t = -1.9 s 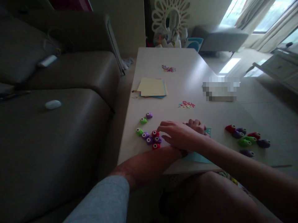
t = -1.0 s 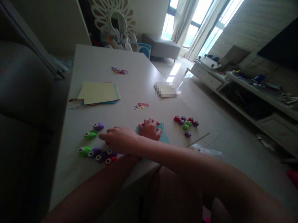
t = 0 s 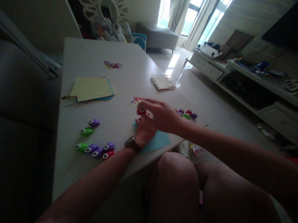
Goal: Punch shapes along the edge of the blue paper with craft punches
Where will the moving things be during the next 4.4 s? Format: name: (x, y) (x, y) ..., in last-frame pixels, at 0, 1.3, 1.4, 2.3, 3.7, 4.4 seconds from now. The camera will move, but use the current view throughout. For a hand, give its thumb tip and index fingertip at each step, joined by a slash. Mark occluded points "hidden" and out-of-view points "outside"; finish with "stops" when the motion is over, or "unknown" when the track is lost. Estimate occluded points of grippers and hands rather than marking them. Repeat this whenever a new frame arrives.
red craft punch: (142, 111) (170, 129) (170, 130) (169, 133) (167, 133) (170, 131)
right hand: (145, 115)/(138, 115) (171, 132)/(170, 130) (171, 132)/(170, 130) (170, 135)/(169, 133) (165, 133)/(167, 132) (169, 131)/(170, 129)

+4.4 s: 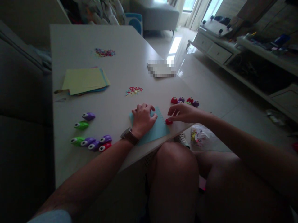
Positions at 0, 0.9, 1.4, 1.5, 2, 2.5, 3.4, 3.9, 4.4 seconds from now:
red craft punch: (169, 121) (179, 115) stops
right hand: (168, 121)/(169, 119) (175, 124)/(170, 123) (174, 113)/(170, 113) (173, 114)/(169, 114) (170, 110)/(162, 105) (170, 113)/(165, 112) (174, 115)/(170, 116) (174, 117)/(170, 117) (173, 115)/(171, 114)

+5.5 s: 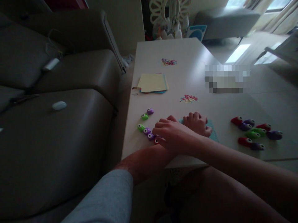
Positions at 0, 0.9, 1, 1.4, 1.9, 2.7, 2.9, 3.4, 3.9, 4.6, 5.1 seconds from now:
purple craft punch: (151, 136) (168, 116) (192, 111) (237, 128) (230, 139) (226, 142) (225, 144) (225, 144) (222, 143) stops

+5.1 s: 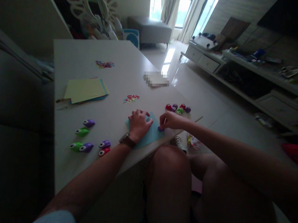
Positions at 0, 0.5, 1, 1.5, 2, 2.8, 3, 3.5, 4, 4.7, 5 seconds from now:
purple craft punch: (161, 128) (164, 125) (172, 124) stops
green craft punch: (82, 132) (82, 132) (82, 132) (82, 132) (82, 132) (82, 132) (82, 132) (82, 132) (82, 132) (97, 131) (120, 103)
right hand: (161, 129)/(162, 127) (167, 127)/(163, 127) (171, 127)/(165, 126) (169, 123)/(165, 123) (165, 120)/(156, 114) (151, 105)/(142, 101) (151, 102)/(143, 97) (141, 103)/(134, 98) (97, 130)/(80, 129) (97, 131)/(89, 132) (119, 106)/(114, 104)

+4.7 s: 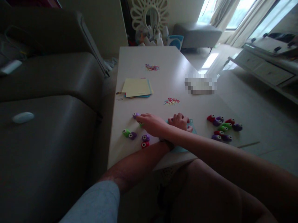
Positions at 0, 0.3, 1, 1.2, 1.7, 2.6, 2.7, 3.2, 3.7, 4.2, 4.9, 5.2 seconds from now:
green craft punch: (141, 123) (170, 105) (206, 140) (206, 139) (204, 141) (205, 139) (205, 139) (204, 140) (203, 142) (201, 141) stops
right hand: (143, 124)/(137, 123) (172, 107)/(168, 105) (208, 141)/(205, 139) (208, 142)/(205, 139) (205, 144)/(203, 140) (206, 142)/(205, 139) (206, 142)/(205, 139) (206, 143)/(204, 140) (204, 141)/(204, 141) (202, 140)/(201, 141) (201, 141)/(201, 140) (201, 141)/(204, 141)

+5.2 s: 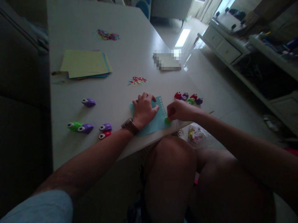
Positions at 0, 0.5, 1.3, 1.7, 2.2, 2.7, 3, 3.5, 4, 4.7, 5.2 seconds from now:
purple craft punch: (182, 115) (182, 115) (182, 115) (182, 115) (182, 115) (182, 115) (182, 115) (184, 113) (185, 111) (187, 111) (188, 111)
green craft punch: (168, 121) (168, 119) (177, 110) (179, 111) (177, 111) (177, 111) (177, 111) (177, 111) (180, 107) (180, 106) (182, 107)
right hand: (169, 119)/(171, 118) (169, 119)/(172, 118) (178, 113)/(174, 111) (176, 114)/(175, 117) (175, 103)/(166, 97) (160, 89)/(150, 84) (170, 90)/(167, 89) (183, 113)/(174, 110) (181, 108)/(174, 103) (178, 105)/(173, 105) unknown

